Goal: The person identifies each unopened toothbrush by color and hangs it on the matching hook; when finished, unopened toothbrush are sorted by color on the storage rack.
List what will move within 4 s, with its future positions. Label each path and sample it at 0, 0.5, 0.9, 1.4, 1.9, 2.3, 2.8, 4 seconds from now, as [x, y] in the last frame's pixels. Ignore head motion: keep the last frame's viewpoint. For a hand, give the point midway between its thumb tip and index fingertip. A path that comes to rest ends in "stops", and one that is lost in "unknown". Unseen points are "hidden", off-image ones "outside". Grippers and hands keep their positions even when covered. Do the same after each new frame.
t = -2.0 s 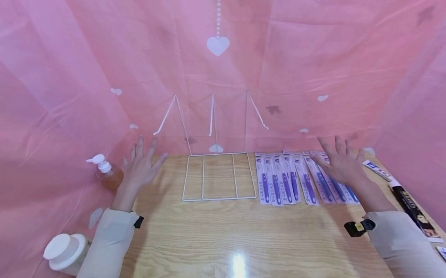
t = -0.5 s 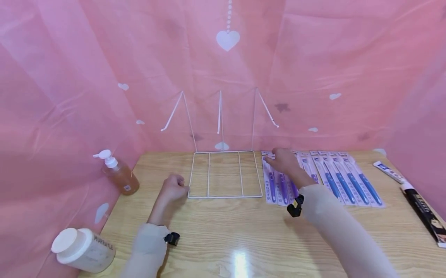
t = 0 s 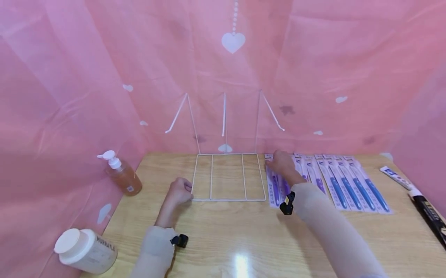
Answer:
purple packaged toothbrush: [272, 182] [272, 182] [272, 180] [269, 173] [261, 165] [246, 161] [236, 163] [225, 124]
right hand: [278, 163] [277, 164] [277, 160] [274, 152] [266, 149] [252, 149] [241, 152] [235, 113]

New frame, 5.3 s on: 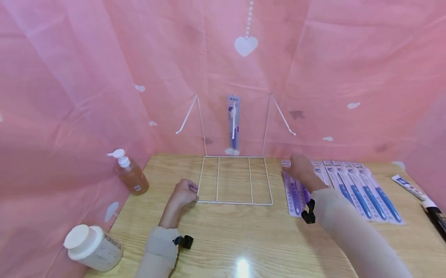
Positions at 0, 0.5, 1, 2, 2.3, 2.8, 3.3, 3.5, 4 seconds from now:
purple packaged toothbrush: [292, 190] [292, 190] [291, 189] [274, 162] [266, 161] [251, 162] [244, 163] [243, 159] [237, 141]

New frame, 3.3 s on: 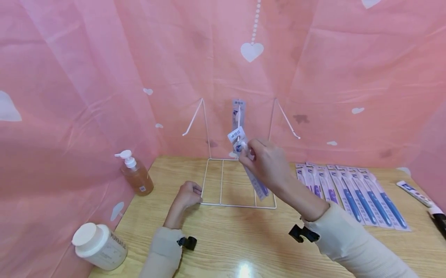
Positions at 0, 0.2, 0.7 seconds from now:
purple packaged toothbrush: [249, 164] [248, 160] [242, 143]
right hand: [255, 155] [253, 149] [250, 134]

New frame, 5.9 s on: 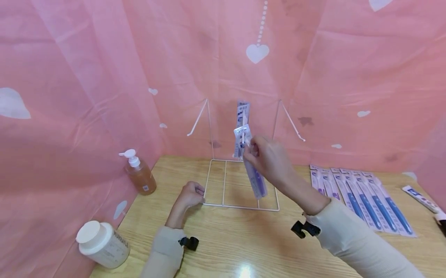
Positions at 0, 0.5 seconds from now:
purple packaged toothbrush: [251, 164] [244, 144]
right hand: [257, 151] [253, 133]

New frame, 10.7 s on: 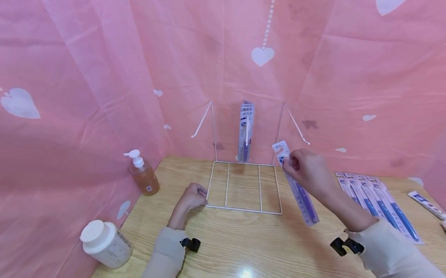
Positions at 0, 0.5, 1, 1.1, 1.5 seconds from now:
purple packaged toothbrush: [297, 185] [277, 181] [263, 180] [261, 180] [257, 171]
right hand: [297, 164] [279, 160] [264, 160] [261, 160] [261, 154]

